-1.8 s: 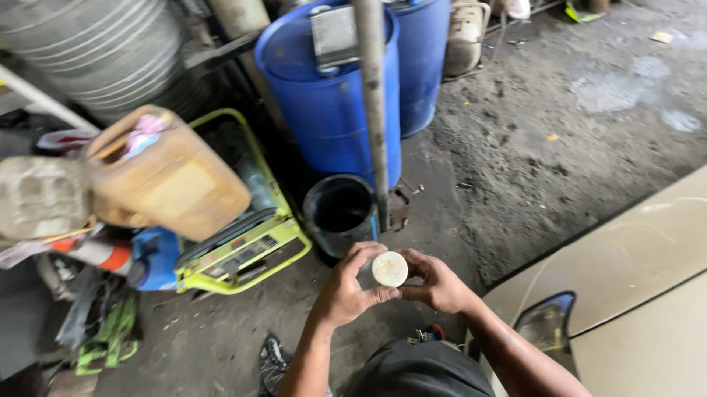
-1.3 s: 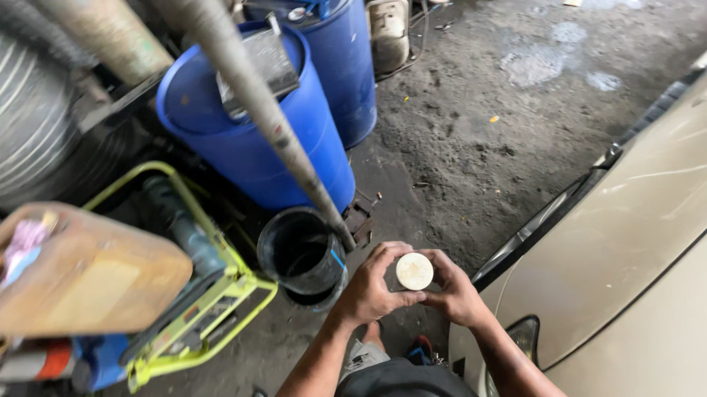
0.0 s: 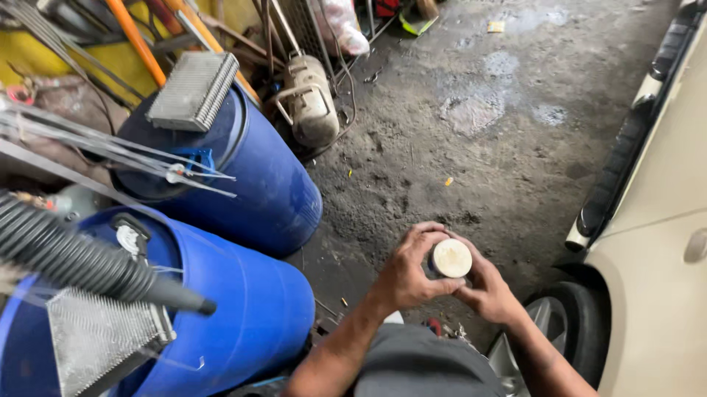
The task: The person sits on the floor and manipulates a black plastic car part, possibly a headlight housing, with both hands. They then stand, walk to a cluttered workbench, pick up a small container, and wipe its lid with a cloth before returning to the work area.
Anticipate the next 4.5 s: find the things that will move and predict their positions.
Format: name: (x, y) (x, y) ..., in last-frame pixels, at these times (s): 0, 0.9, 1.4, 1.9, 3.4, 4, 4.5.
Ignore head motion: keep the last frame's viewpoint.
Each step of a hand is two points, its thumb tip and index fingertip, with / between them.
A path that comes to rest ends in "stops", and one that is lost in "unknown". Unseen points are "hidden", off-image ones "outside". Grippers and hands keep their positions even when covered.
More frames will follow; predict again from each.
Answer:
round cream plastic lid: (452, 258) outside outside outside outside stops
small jar of white powder: (440, 262) (466, 14) outside outside outside outside outside
left hand: (457, 283)/(444, 238) outside outside outside outside stops
right hand: (446, 286)/(447, 238) (453, 27)/(465, 8) outside outside outside outside outside

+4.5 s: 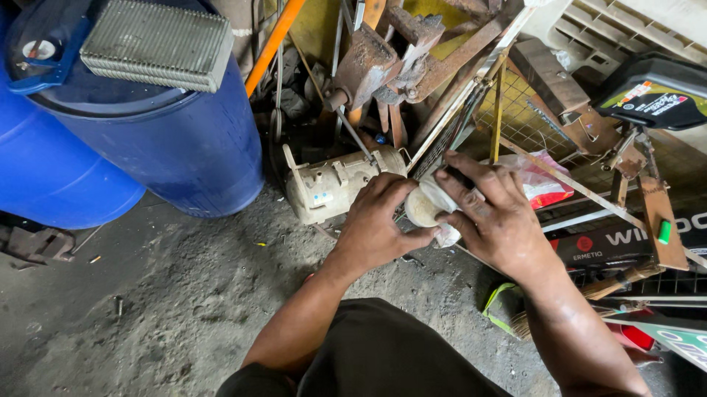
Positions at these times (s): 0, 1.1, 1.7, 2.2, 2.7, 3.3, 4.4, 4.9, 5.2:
round cream plastic lid: (422, 207) (428, 207) (437, 210) (434, 216) (489, 243) (594, 290) (680, 247) stops
small jar of white powder: (444, 196) (485, 184) (478, 194) (494, 190) (545, 264) (638, 342) outside outside outside
left hand: (434, 233)/(416, 184) (434, 238)/(418, 186) (443, 241)/(428, 189) (443, 243)/(429, 195) (490, 267)/(491, 223) (591, 309)/(599, 269) (667, 244)/(659, 214) outside outside
right hand: (440, 217)/(444, 170) (460, 212)/(477, 165) (466, 217)/(485, 170) (497, 209)/(500, 170) (527, 277)/(545, 244) (623, 342)/(642, 322) outside outside outside

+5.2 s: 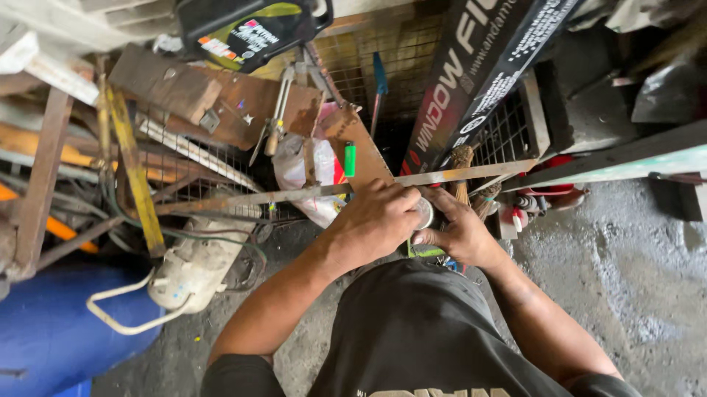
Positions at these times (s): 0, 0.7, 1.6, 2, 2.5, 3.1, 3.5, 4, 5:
small jar of white powder: (422, 213) (450, 201) (445, 205) (447, 210) (447, 210) (445, 204) (441, 198) (443, 204) (441, 194)
left hand: (412, 224)/(408, 221) (446, 207)/(439, 198) (438, 211)/(434, 203) (438, 222)/(444, 216) (429, 217)/(429, 214) (432, 205)/(424, 199) (433, 198)/(433, 192) (429, 205)/(428, 204) (435, 197)/(429, 194)
right hand: (415, 242)/(419, 188) (434, 225)/(444, 177) (435, 229)/(443, 184) (437, 234)/(444, 186) (431, 235)/(443, 185) (437, 227)/(446, 182) (436, 217)/(442, 181) (437, 227)/(441, 184) (429, 217)/(441, 172)

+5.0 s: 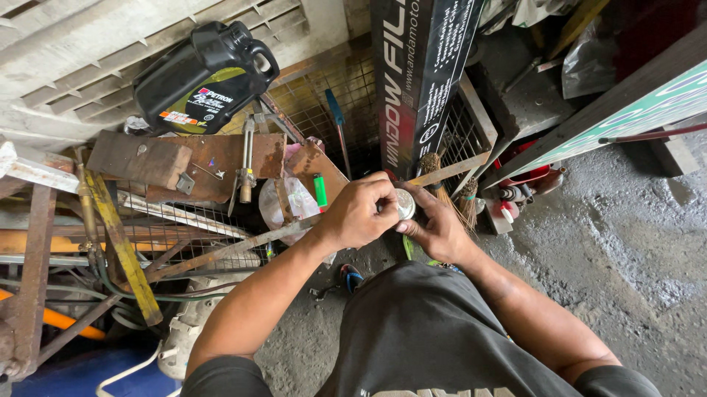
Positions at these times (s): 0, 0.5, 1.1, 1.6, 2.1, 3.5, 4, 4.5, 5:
small jar of white powder: (402, 204) (381, 203) (343, 171) (338, 178) (335, 185) (360, 210) (353, 217) (352, 216) (351, 210)
left hand: (394, 208)/(388, 206) (374, 200)/(372, 201) (284, 245)/(284, 241) (293, 330)/(298, 328) (325, 363)/(329, 370) (307, 331)/(305, 335) (339, 246)/(333, 235) (347, 221)/(343, 212) (348, 211)/(345, 198)
right hand: (395, 228)/(399, 184) (378, 221)/(376, 186) (340, 188)/(341, 155) (338, 190)/(335, 160) (340, 198)/(333, 169) (369, 225)/(349, 200) (360, 232)/(345, 199) (357, 234)/(342, 201) (356, 227)/(343, 197)

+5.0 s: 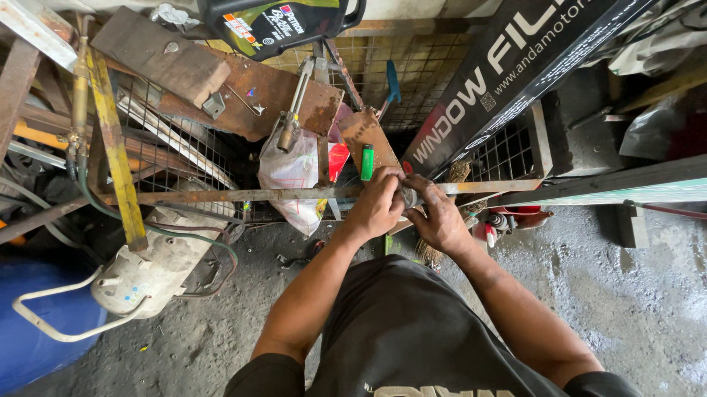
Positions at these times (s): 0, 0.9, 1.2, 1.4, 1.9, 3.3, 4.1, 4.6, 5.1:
left hand: (398, 195)/(401, 180) (406, 177)/(407, 171) (406, 177)/(406, 173) (394, 179)/(391, 174) (368, 191)/(365, 184) (381, 204)/(377, 192) (370, 202)/(366, 186) stops
right hand: (405, 214)/(407, 179) (408, 205)/(420, 171) (412, 204)/(423, 169) (415, 208)/(420, 174) (414, 211)/(409, 185) (416, 212)/(410, 187) (411, 215)/(401, 190) stops

